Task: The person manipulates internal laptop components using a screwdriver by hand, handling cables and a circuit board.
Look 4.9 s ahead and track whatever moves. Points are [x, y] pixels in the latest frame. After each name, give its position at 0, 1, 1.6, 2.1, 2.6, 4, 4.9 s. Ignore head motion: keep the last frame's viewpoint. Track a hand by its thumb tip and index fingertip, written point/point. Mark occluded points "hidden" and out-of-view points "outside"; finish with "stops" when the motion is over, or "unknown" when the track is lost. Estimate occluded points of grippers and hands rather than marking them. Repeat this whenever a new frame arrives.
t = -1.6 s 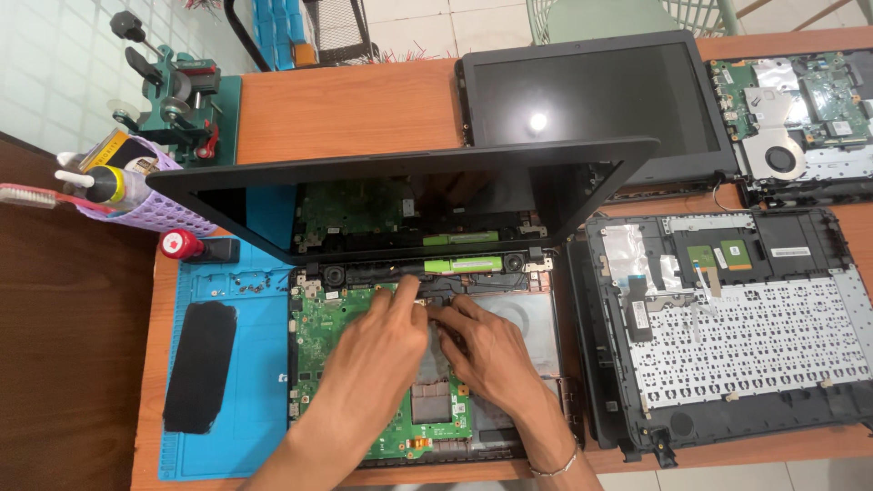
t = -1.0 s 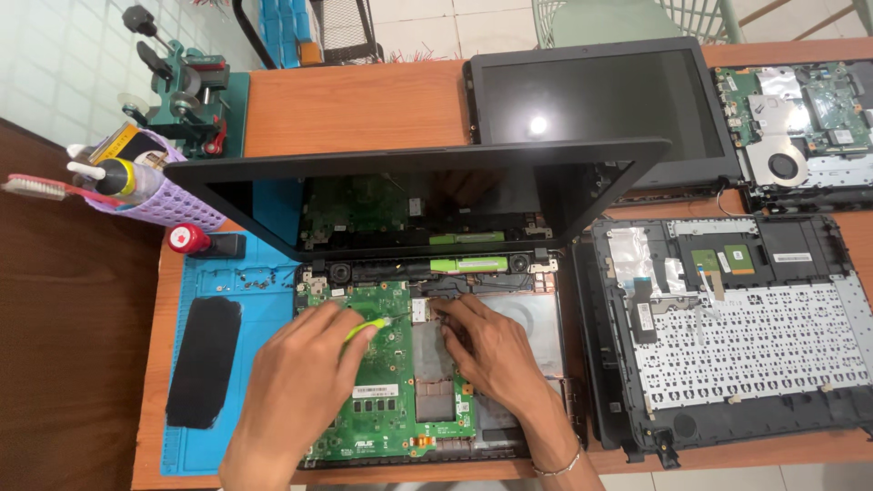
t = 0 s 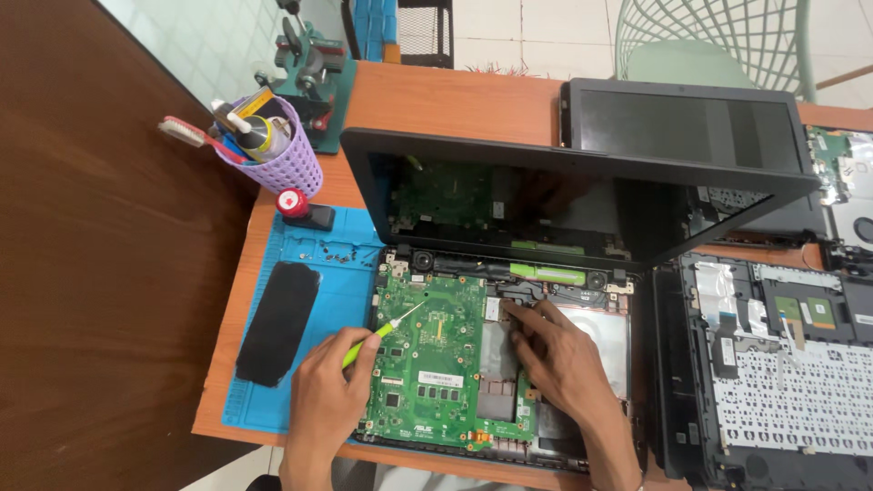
green-handled screwdriver: [374, 338] [324, 330] stops
left hand: [374, 339]/[368, 340] [325, 336]/[314, 328] [336, 340]/[325, 341] [333, 337]/[325, 336] [395, 330]/[393, 326] [472, 305]/[479, 278] [479, 287]/[475, 279]
right hand: [517, 338]/[507, 303] [490, 328]/[490, 301] [461, 326]/[457, 304] [473, 326]/[488, 324] [525, 331]/[538, 347] [519, 314]/[525, 287] [543, 299]/[545, 280]

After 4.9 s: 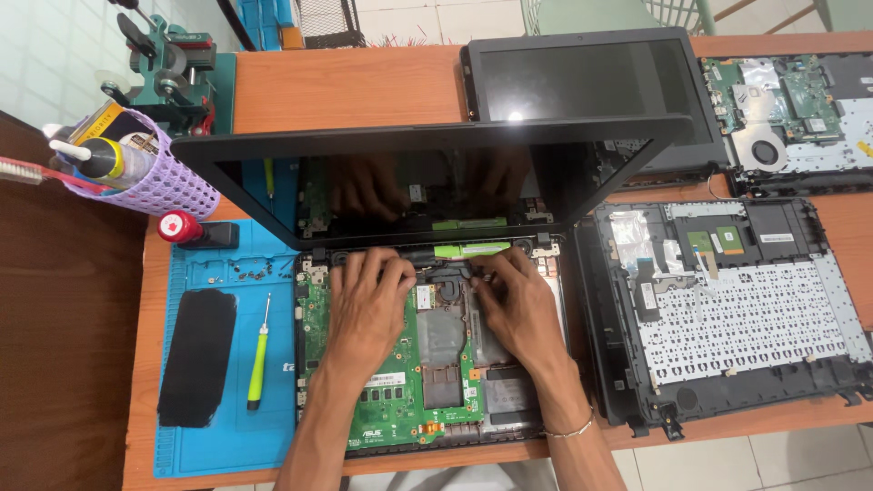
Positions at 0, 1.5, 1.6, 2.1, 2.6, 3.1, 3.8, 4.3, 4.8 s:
left hand: [410, 282]/[406, 275] [428, 296]/[438, 284] [430, 295]/[440, 281] [442, 295]/[444, 287] [440, 295]/[441, 285] [436, 296]/[437, 288] [435, 296]/[434, 289] [425, 292]/[421, 282] [381, 299]/[370, 297]
right hand: [476, 283]/[475, 262] [541, 298]/[534, 267] [539, 306]/[533, 269] [525, 310]/[528, 269] [519, 303]/[536, 264] [518, 300]/[533, 260] [514, 306]/[535, 254] [514, 302]/[530, 260] [503, 306]/[516, 266]

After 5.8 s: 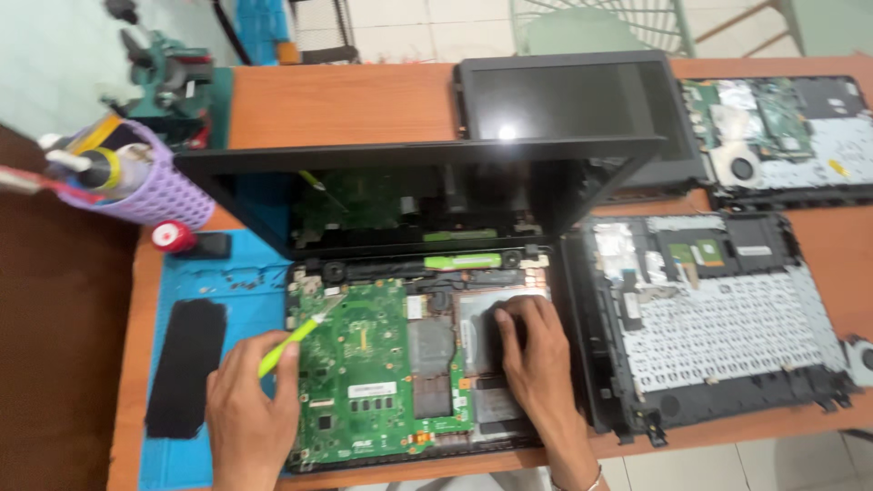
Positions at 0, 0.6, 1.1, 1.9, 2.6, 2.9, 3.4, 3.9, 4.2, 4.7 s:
green-handled screwdriver: [295, 340] [516, 259] [526, 262] [496, 292] [517, 294] [515, 292] [524, 303] [536, 294] [547, 292] [553, 290]
laptop keyboard and palmrest assembly: [709, 319] [709, 319] [709, 319] [709, 319] [668, 302] [669, 303] [674, 308] [675, 302] [679, 299] [682, 294]
left hand: [292, 348]/[281, 337] [522, 265]/[510, 257] [527, 264]/[516, 256] [488, 295]/[481, 318] [518, 318]/[530, 320] [520, 314]/[532, 321] [529, 322]/[542, 330] [541, 315]/[553, 323] [551, 314]/[564, 320] [553, 313]/[567, 320]
right hand: [502, 313]/[507, 311] [505, 334]/[529, 284] [533, 366]/[529, 309] [592, 360]/[589, 333] [813, 275]/[808, 272] [819, 278]/[788, 274] [847, 276]/[788, 273] [871, 263]/[793, 267] [871, 261]/[795, 263] [857, 258]/[798, 260]

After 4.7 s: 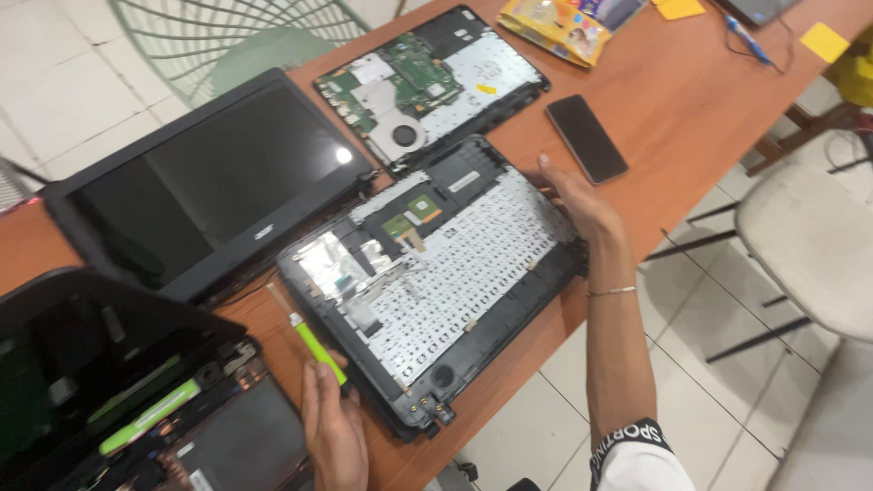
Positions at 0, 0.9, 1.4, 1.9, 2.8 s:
green-handled screwdriver: [314, 345] [138, 461] [170, 381] [184, 369] [191, 362]
left hand: [318, 371]/[340, 365] [136, 465]/[112, 459] [161, 375]/[149, 369] [179, 362]/[166, 357] [188, 357]/[179, 353]
right hand: [543, 159]/[521, 177] [334, 339]/[335, 313] [247, 390]/[249, 359] [256, 375]/[256, 347] [256, 372]/[253, 345]

